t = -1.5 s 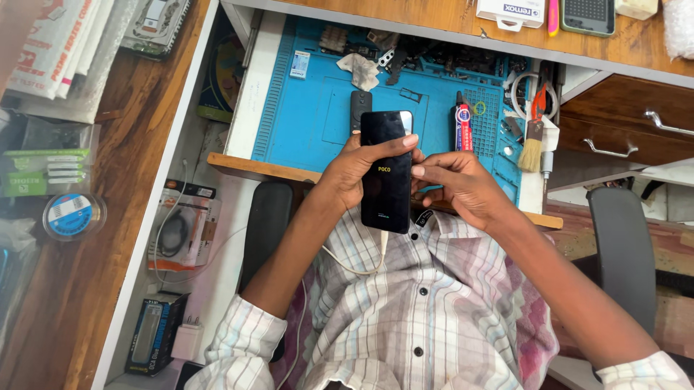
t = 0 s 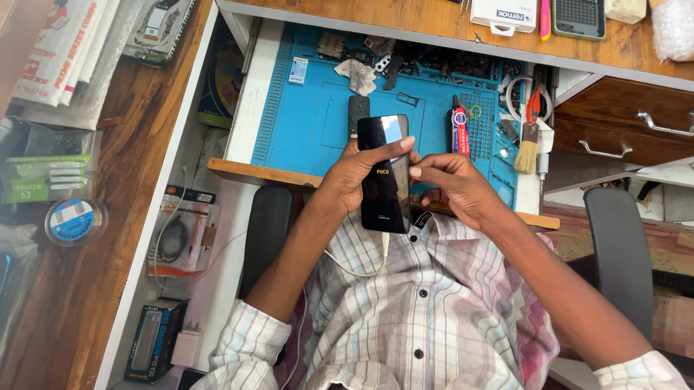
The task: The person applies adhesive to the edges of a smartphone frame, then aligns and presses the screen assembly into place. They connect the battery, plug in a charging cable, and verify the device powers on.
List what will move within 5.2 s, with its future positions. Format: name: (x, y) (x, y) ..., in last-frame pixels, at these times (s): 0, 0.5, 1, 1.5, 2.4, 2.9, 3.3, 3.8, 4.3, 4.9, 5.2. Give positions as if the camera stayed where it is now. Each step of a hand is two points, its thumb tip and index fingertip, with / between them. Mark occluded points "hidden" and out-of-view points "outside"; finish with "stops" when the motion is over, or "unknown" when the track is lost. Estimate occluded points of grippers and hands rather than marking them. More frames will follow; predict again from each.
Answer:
black POCO smartphone: (384, 173) (382, 172) (382, 166) (388, 155) (381, 150) (358, 144) (337, 137) (369, 144) (407, 153) (401, 159) (405, 161)
red and blue glue tube: (460, 131) (460, 131) (460, 131) (460, 131) (460, 131) (424, 121) (295, 114) (319, 134) stops
left hand: (407, 145)/(402, 142) (400, 140)/(398, 142) (386, 124)/(396, 130) (392, 130)/(406, 132) (373, 121)/(398, 124) (344, 116)/(375, 118) (318, 109)/(348, 111) (361, 116)/(383, 116) (413, 117)/(430, 129) (414, 122)/(415, 141) (420, 127)/(416, 143)
right hand: (418, 170)/(414, 175) (414, 170)/(406, 176) (403, 185)/(392, 177) (404, 182)/(395, 176) (429, 154)/(426, 154) (417, 136)/(433, 102) (315, 155)/(307, 131) (400, 149)/(398, 147) (440, 155)/(437, 167) (436, 160)/(431, 159) (436, 163)/(434, 169)

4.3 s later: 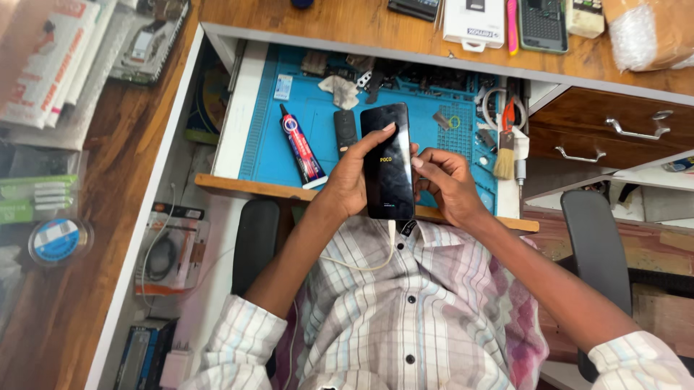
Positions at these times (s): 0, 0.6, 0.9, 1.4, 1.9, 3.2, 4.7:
left hand: (390, 127)/(407, 138) (391, 132)/(394, 149) (397, 136)/(395, 151) (399, 137)/(402, 149) (398, 138)/(401, 148) stops

